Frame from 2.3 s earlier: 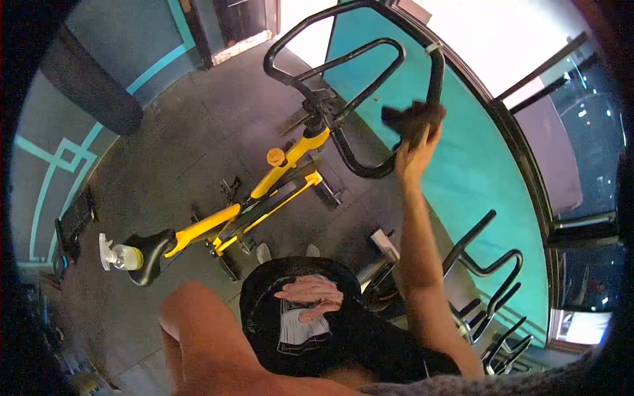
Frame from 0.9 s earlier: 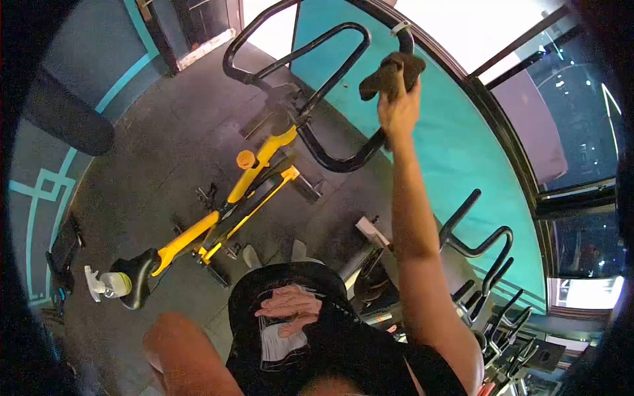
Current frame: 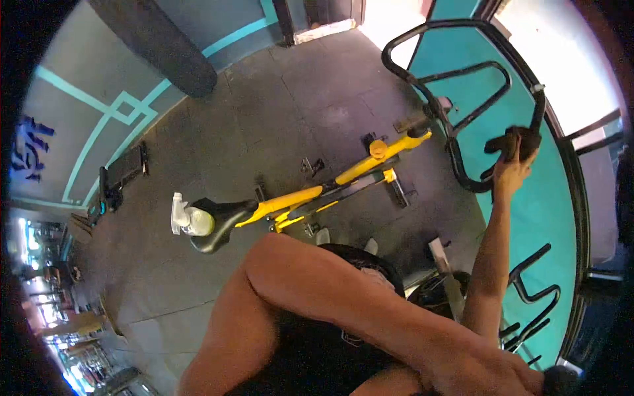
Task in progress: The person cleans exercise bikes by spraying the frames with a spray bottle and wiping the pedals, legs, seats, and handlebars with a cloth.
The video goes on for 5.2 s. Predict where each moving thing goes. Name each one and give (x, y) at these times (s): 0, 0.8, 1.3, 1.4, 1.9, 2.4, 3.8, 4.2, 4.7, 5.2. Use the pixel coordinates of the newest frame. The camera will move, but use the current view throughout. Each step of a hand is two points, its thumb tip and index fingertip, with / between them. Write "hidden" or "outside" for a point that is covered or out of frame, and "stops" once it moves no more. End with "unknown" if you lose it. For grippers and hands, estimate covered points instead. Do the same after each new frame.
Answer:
dark brown cloth: (515, 144) (513, 161) (520, 57) (503, 36) (397, 45) (405, 92) (426, 78) (508, 98) (452, 115) (440, 129)
left hand: (273, 326)/(284, 334) (311, 234)/(320, 239) (397, 219)/(397, 223) (395, 219)/(394, 223) (344, 247)/(343, 247) (312, 279)/(310, 277) (284, 285)/(286, 283) (292, 287)/(294, 285) (291, 270)/(292, 262) (284, 293)/(288, 287)
right hand: (506, 154)/(518, 135) (502, 168)/(522, 159) (518, 56)/(526, 54) (500, 33)/(507, 34) (369, 48)/(373, 40) (408, 102)/(406, 89) (424, 97)/(420, 77) (538, 94)/(532, 93) (464, 125)/(467, 118) (443, 156)/(446, 136)

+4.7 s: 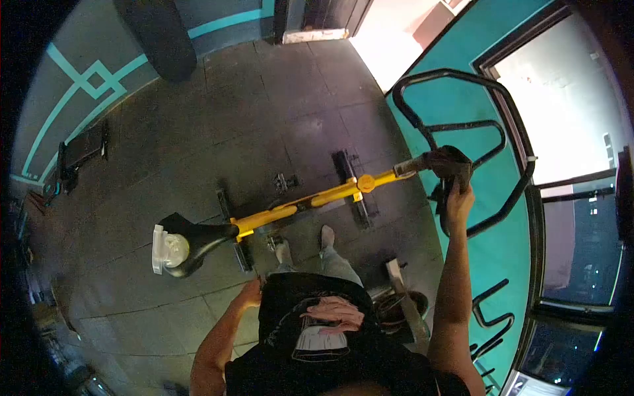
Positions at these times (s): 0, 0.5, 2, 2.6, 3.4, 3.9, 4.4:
dark brown cloth: (449, 168) (436, 180) (437, 203) (451, 267) (389, 352) (317, 319) (302, 310)
clear spray bottle with white trigger: (170, 249) (170, 249) (170, 249) (170, 249) (239, 247) (297, 345) (289, 333)
left hand: (263, 292)/(263, 283) (258, 317)/(261, 310) (255, 323)/(251, 315) (168, 263)/(134, 233) (230, 267)/(227, 238) (305, 368)/(313, 338) (294, 333)/(296, 325)
right hand: (458, 180)/(462, 173) (433, 204)/(440, 187) (435, 219)/(445, 205) (459, 288)/(469, 276) (388, 366)/(406, 362) (319, 331)/(302, 329) (305, 321)/(292, 314)

